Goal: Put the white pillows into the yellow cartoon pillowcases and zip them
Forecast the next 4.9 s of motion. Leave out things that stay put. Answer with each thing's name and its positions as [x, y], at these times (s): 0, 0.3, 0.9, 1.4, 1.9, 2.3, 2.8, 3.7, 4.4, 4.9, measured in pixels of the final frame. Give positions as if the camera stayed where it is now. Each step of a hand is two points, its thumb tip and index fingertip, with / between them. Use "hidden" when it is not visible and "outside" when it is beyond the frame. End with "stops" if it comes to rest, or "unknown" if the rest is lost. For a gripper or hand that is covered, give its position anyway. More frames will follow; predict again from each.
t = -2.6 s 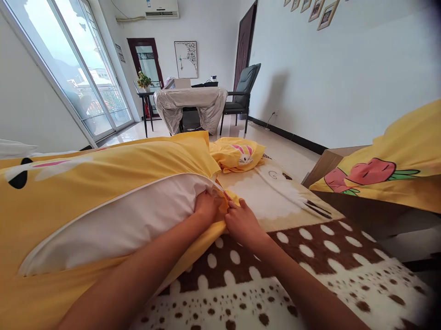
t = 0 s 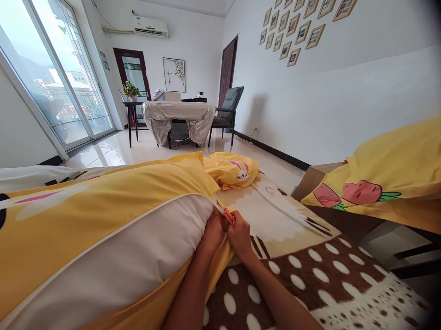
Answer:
right hand: [230, 221]/[226, 219] [234, 227]/[229, 223] [231, 221]/[229, 221] [234, 222]/[230, 221] [229, 213]/[229, 214] [230, 212]/[229, 213] [227, 211]/[227, 211] [226, 214]/[223, 214] [225, 212]/[224, 215] [231, 219]/[228, 221]

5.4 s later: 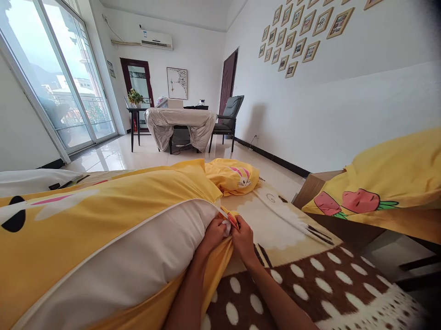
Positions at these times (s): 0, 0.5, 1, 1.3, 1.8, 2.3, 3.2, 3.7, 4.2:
yellow cartoon pillowcase: [110, 218] [110, 218] [109, 220] [109, 221] [110, 219] [111, 217] [111, 214] [112, 213] [115, 210]
white pillow: [131, 263] [131, 262] [131, 262] [131, 262] [131, 261] [129, 257] [125, 257] [126, 255] [116, 245]
left hand: [226, 226]/[230, 229] [225, 226]/[233, 219] [228, 226]/[235, 228] [226, 226]/[233, 225] [228, 220]/[229, 220] [226, 225]/[228, 218] [235, 223]/[235, 226] [232, 218]/[231, 220] [225, 210]/[226, 207]
right hand: [232, 223]/[230, 225] [231, 223]/[228, 226] [227, 219]/[227, 222] [223, 221]/[223, 225] [225, 220]/[226, 224] [221, 224]/[222, 227] [233, 218]/[233, 210] [229, 224]/[228, 226] [239, 224]/[237, 218]

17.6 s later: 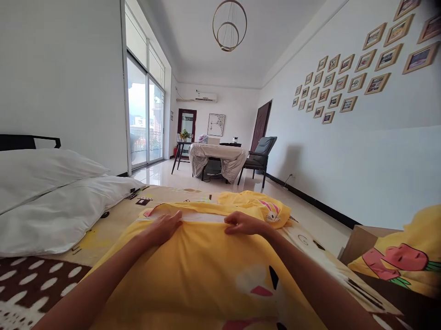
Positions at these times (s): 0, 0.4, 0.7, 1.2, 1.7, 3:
yellow cartoon pillowcase: [196, 266] [194, 261] [194, 268] [194, 265] [199, 267] [217, 266]
left hand: [181, 223]/[179, 222] [183, 218]/[181, 221] [185, 212]/[185, 212] [204, 214]/[207, 216] [214, 227]/[212, 229] [218, 224]/[211, 235]
right hand: [226, 232]/[237, 228] [221, 221]/[227, 227] [219, 226]/[225, 233] [220, 230]/[224, 239] [224, 232]/[223, 236] [265, 237]/[266, 242]

